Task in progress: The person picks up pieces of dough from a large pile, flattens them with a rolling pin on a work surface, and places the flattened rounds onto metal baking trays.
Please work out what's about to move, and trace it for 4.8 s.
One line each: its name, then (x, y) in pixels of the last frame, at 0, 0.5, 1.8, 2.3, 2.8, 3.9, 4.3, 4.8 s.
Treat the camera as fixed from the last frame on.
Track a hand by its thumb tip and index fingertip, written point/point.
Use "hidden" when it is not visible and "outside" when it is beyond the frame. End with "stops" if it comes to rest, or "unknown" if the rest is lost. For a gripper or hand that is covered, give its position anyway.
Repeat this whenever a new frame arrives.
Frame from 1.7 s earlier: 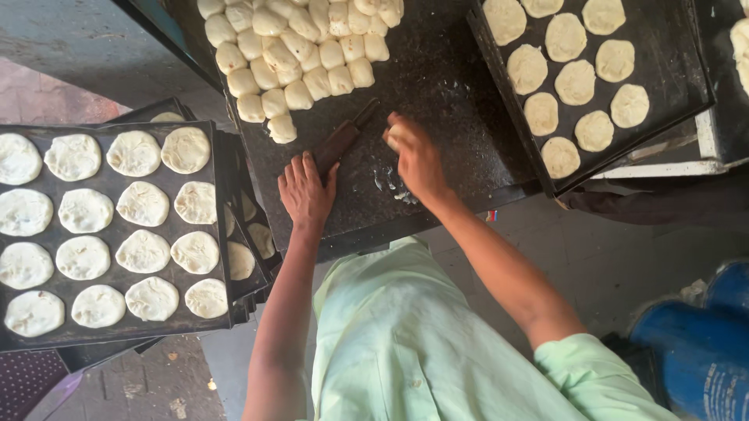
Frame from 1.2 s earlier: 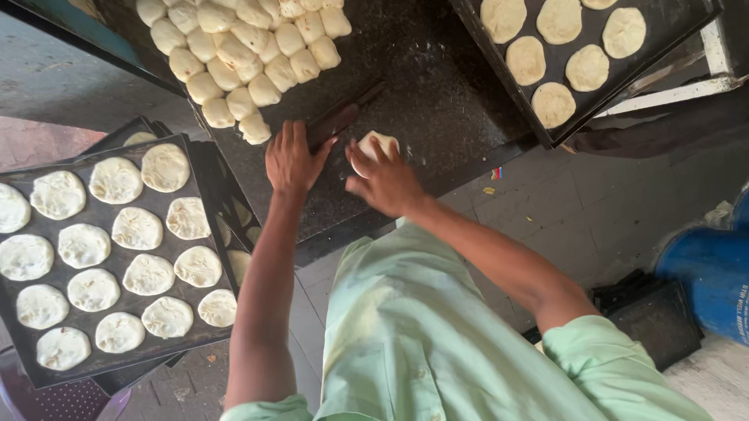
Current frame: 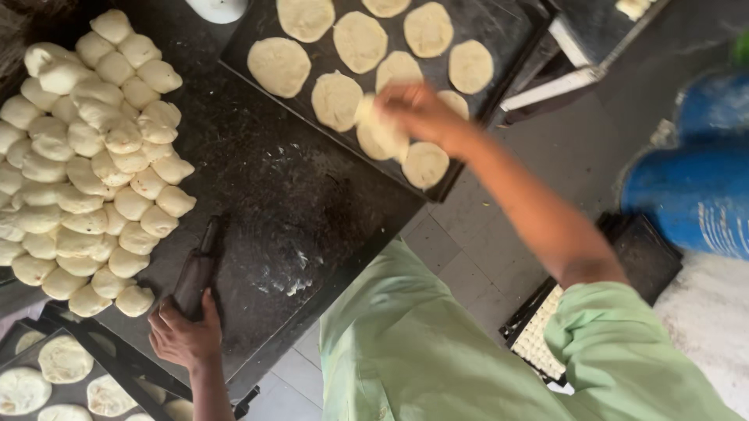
dark wooden rolling pin: (193, 281) (195, 276) (184, 276) (235, 282) (235, 286) (192, 286) (194, 285) (187, 289)
pale dough piece: (135, 301) (135, 301) (248, 268) (242, 266) (242, 266) hidden hidden (360, 10)
pale dough piece: (176, 201) (176, 201) (176, 201) (176, 201) (176, 201) (176, 201) (158, 200) (240, 227)
left hand: (205, 288)/(167, 301) (209, 283)/(168, 294) (194, 299)/(155, 295) (238, 292)/(204, 277) (227, 308)/(193, 297) (208, 290)/(170, 300) (210, 289)/(167, 297) (197, 301)/(157, 302)

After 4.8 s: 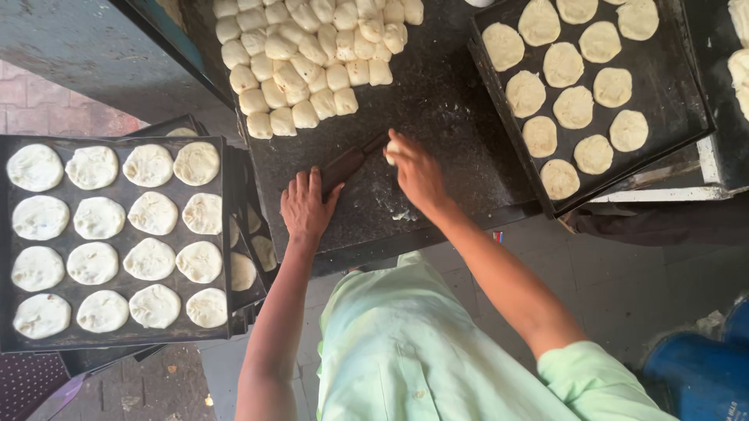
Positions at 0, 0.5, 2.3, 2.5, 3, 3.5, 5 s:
dark wooden rolling pin: (339, 170) (358, 165) (304, 182) (306, 179) (308, 174) (314, 171) (301, 144)
pale dough piece: (393, 151) (402, 194) hidden (646, 65) stops
pale dough piece: (345, 101) (345, 101) (345, 101) (345, 101) (369, 181) (368, 200) (461, 207)
left hand: (340, 184)/(314, 166) (361, 184)/(338, 163) (326, 189)/(295, 189) (323, 188)/(293, 181) (311, 189)/(279, 177) (310, 193)/(282, 177) (355, 166)/(323, 140)
right hand: (399, 167)/(383, 154) (381, 222)/(387, 191) (662, 61)/(676, 48) (474, 95)/(478, 89) (382, 181)/(361, 165) (368, 214)/(358, 187) (484, 183)/(476, 176)

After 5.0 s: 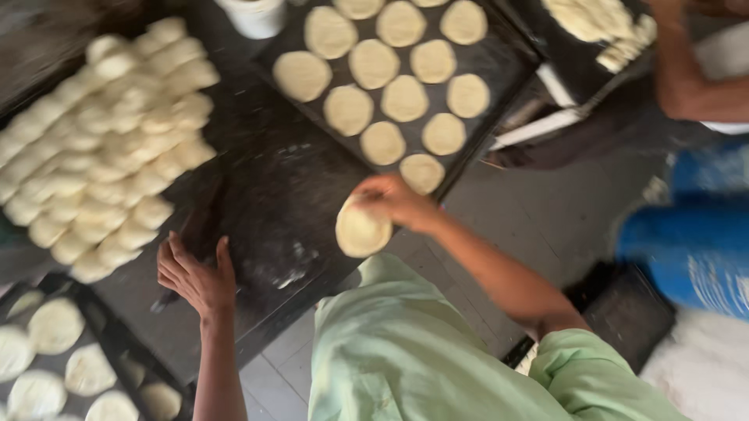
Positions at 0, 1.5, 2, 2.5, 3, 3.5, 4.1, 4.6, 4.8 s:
dark wooden rolling pin: (201, 232) (201, 232) (201, 232) (201, 232) (190, 219) (190, 216) (204, 217) (247, 207) (254, 243)
black metal baking tray: (394, 64) (179, 261) outside (27, 400) stops
pale dough piece: hidden (177, 143) outside outside stops
pale dough piece: hidden (223, 187) (18, 342) (41, 326) stops
pale dough piece: (463, 21) (274, 236) (66, 376) (90, 361) stops
pale dough piece: (363, 227) (331, 272) (116, 402) (135, 396) stops
pale dough piece: (152, 212) (152, 212) (152, 212) (139, 206) (274, 208) (257, 224) (232, 243) (204, 231) (204, 231)
left hand: (236, 236)/(186, 229) outside/(96, 399) outside (165, 383)/(156, 378) (189, 243)/(145, 237) (184, 242)/(144, 234) (193, 243)/(155, 231) (226, 215)/(195, 207) (239, 255)/(209, 233)
right hand: (360, 205)/(354, 199) (325, 283)/(305, 251) (57, 403)/(52, 376) (145, 217)/(128, 210) (294, 222)/(275, 201) (276, 231)/(254, 215) (245, 280)/(241, 236) (248, 170)/(253, 169) (256, 206)/(254, 196)

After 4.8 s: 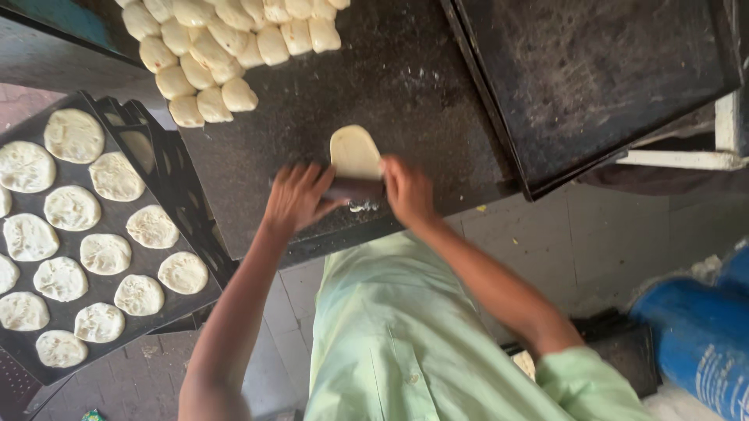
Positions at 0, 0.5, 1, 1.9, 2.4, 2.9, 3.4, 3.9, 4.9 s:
dark wooden rolling pin: (349, 188) (296, 178) (296, 178) (291, 166) (296, 165) (343, 179) (281, 168) (284, 171) (269, 170)
pale dough piece: (356, 158) (422, 188) (488, 19) stops
pale dough piece: hidden hidden hidden (360, 150) (354, 186) (355, 191) (355, 183) (546, 62) (505, 67)
pale dough piece: (239, 95) (239, 95) (239, 95) (239, 95) (239, 95) (239, 95) (239, 95) (239, 95) (342, 177)
left hand: (342, 196)/(325, 164) (301, 191)/(271, 183) (303, 190)/(272, 183) (297, 184)/(263, 174) (298, 188)/(269, 171) (343, 188)/(314, 161) (294, 187)/(264, 178) (293, 181)/(260, 179) (277, 186)/(242, 175)
right hand: (382, 158)/(382, 148) (428, 168)/(422, 168) (527, 42)/(522, 22) (371, 169)/(359, 147) (333, 233)/(344, 177) (380, 147)/(378, 141) (354, 176)/(363, 164) (546, 75)/(538, 76) (343, 180)/(325, 160)

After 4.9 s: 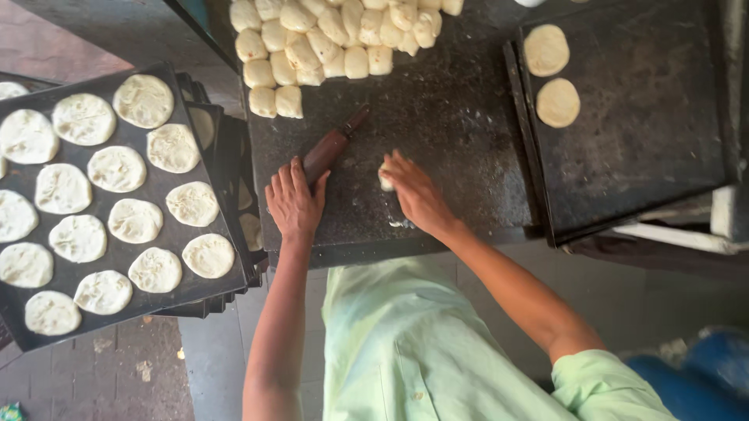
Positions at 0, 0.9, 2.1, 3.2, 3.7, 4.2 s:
dark wooden rolling pin: (322, 157) (354, 150) (323, 163) (335, 165) (339, 154) (379, 156)
pale dough piece: (387, 175) (395, 179) (532, 177) (563, 142) stops
pale dough piece: (289, 102) (289, 102) (289, 102) (372, 156) (388, 169) (402, 179)
left hand: (326, 174)/(295, 158) (355, 170)/(330, 149) (328, 176)/(301, 163) (336, 182)/(308, 160) (340, 177)/(312, 154) (376, 174)/(349, 151)
right hand: (395, 178)/(384, 155) (381, 197)/(387, 174) (557, 167)/(549, 165) (388, 166)/(375, 151) (393, 181)/(384, 158) (415, 165)/(411, 150)

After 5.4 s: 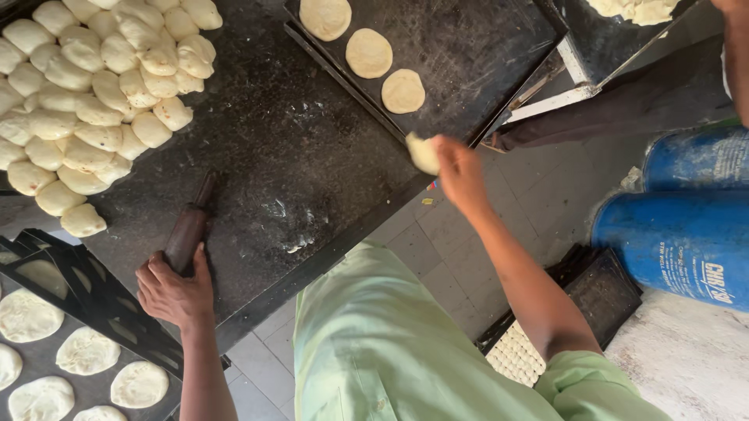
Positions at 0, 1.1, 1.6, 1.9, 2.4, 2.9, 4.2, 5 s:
dark wooden rolling pin: (185, 239) (163, 251) (166, 238) (171, 239) (234, 225) (149, 242) (167, 246) (157, 242)
pale dough piece: (424, 152) (405, 143) stops
pale dough piece: (83, 220) (159, 226) (238, 206) (252, 230) (247, 225) (232, 230) outside outside
pale dough piece: hidden hidden hidden hidden hidden hidden (134, 89) (231, 223)
left hand: (198, 248)/(162, 259) (177, 263)/(131, 255) (175, 257)/(133, 254) (184, 260)/(140, 257) (238, 235)/(199, 214) (178, 252)/(142, 263) (181, 257)/(138, 269) (169, 253)/(125, 260)
right hand: (427, 151)/(423, 152) (169, 243)/(134, 242) (245, 209)/(226, 208) (244, 292)/(231, 232) (250, 177)/(242, 168) (235, 219)/(233, 204) (134, 65)/(100, 54) (250, 232)/(220, 222)

